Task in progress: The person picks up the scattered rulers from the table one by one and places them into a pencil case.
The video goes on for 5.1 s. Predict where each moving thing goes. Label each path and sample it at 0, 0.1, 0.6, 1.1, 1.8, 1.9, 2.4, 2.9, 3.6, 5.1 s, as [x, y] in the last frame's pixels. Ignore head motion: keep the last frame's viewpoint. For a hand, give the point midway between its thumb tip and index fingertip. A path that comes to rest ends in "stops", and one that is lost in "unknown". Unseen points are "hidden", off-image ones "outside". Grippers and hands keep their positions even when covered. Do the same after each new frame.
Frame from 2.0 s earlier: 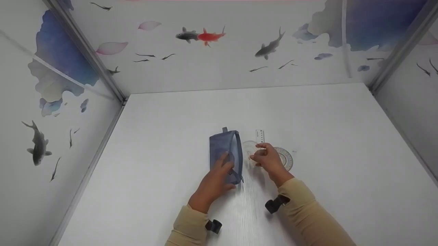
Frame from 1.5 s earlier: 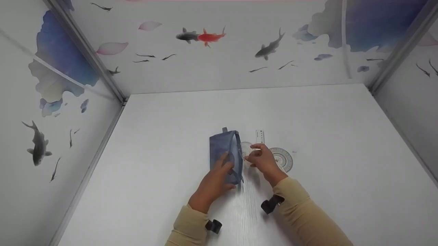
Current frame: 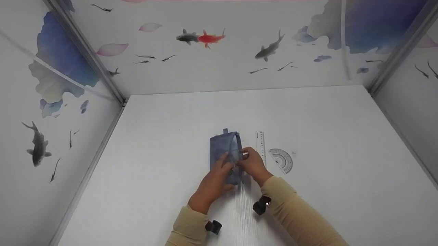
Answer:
right hand: [241, 158] [241, 158] [242, 157] [251, 155] [259, 154] [260, 154] [266, 155] [271, 155] [278, 155] [285, 159]

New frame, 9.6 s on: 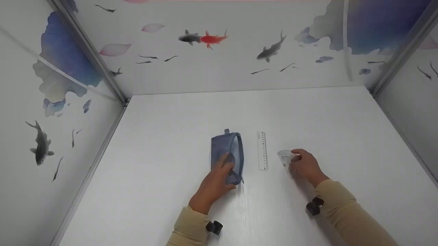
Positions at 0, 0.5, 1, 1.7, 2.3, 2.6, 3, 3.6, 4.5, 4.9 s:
clear protractor with dark markings: [286, 159] [287, 159] [286, 158] [280, 154] [271, 151] [265, 151] [259, 149] [252, 148] [245, 149] [241, 150]
right hand: [294, 159] [294, 158] [293, 155] [287, 151] [276, 149] [271, 148] [265, 146] [258, 145] [249, 148] [247, 150]

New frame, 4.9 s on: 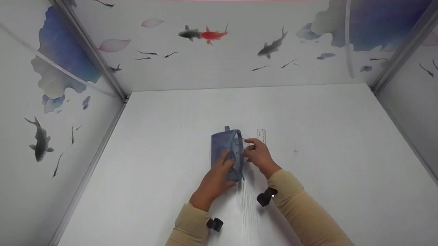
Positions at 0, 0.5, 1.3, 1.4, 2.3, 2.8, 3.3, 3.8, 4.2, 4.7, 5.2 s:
right hand: [247, 147] [244, 148] [244, 151] [244, 151] [251, 147] [258, 146] [263, 146] [264, 147] [264, 149] stops

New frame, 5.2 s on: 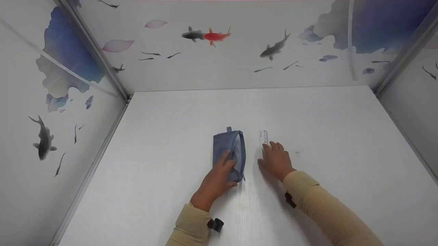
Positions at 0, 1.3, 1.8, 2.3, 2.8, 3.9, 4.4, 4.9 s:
right hand: [265, 153] [268, 152] [271, 151] [273, 153] stops

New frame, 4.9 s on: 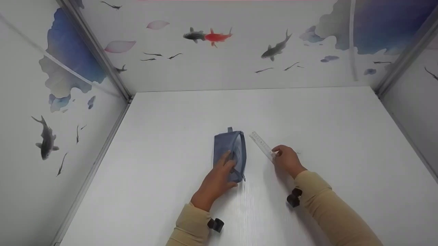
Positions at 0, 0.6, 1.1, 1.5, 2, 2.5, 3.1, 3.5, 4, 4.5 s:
clear straight ruler: [264, 147] [265, 145] [266, 147] [263, 148] [257, 151] [252, 152] [248, 154] [246, 155] [242, 155] hidden
right hand: [277, 155] [276, 154] [276, 157] [273, 159] [268, 162] [262, 162] [256, 160] [253, 159] [249, 156] [247, 155]

